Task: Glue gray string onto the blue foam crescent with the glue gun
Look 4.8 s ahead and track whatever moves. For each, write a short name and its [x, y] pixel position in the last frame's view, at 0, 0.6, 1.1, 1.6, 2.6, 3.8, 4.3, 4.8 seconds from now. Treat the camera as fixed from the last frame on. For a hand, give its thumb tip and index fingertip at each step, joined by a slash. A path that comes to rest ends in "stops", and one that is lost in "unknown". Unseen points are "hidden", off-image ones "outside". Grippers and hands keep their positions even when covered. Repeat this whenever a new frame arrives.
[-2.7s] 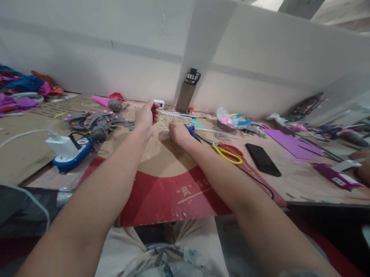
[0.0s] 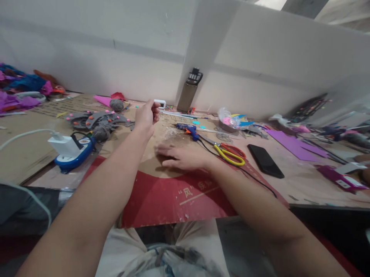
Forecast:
left hand: [156, 98]/[157, 105] [157, 100]/[157, 106] [157, 105]/[158, 108] [168, 120]/[166, 121] [171, 131]/[169, 133] stops
right hand: [164, 164]/[157, 159] outside/[146, 267] [184, 254]/[158, 224] [178, 157]/[167, 161] [169, 172]/[163, 170] stops

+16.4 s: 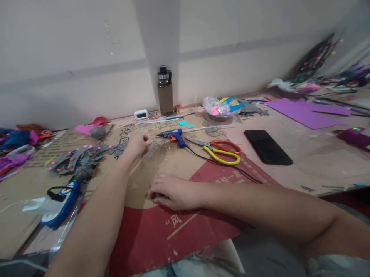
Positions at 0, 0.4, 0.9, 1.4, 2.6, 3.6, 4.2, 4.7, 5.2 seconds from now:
left hand: [149, 142]/[150, 144] [152, 142]/[154, 142] [153, 145]/[153, 147] [152, 145]/[153, 146] [155, 143]/[156, 145] [154, 140]/[155, 142] [151, 141]/[153, 140] [154, 144]/[158, 145] [147, 136]/[150, 141]

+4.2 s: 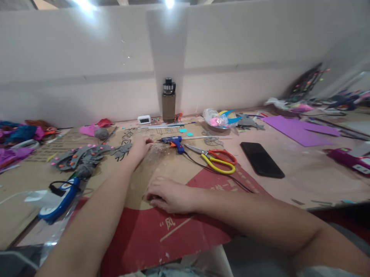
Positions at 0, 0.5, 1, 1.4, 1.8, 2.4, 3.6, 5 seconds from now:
left hand: [153, 145]/[155, 145] [155, 148]/[158, 149] [149, 140]/[152, 145] [154, 141]/[154, 143] [156, 153]/[156, 154] [151, 144]/[153, 141] unknown
right hand: [151, 203]/[147, 203] [151, 203]/[146, 201] [152, 202]/[148, 202] [153, 203]/[148, 203] [152, 202]/[148, 202] [153, 203]/[148, 203] [155, 182]/[152, 187] [180, 143]/[180, 136]

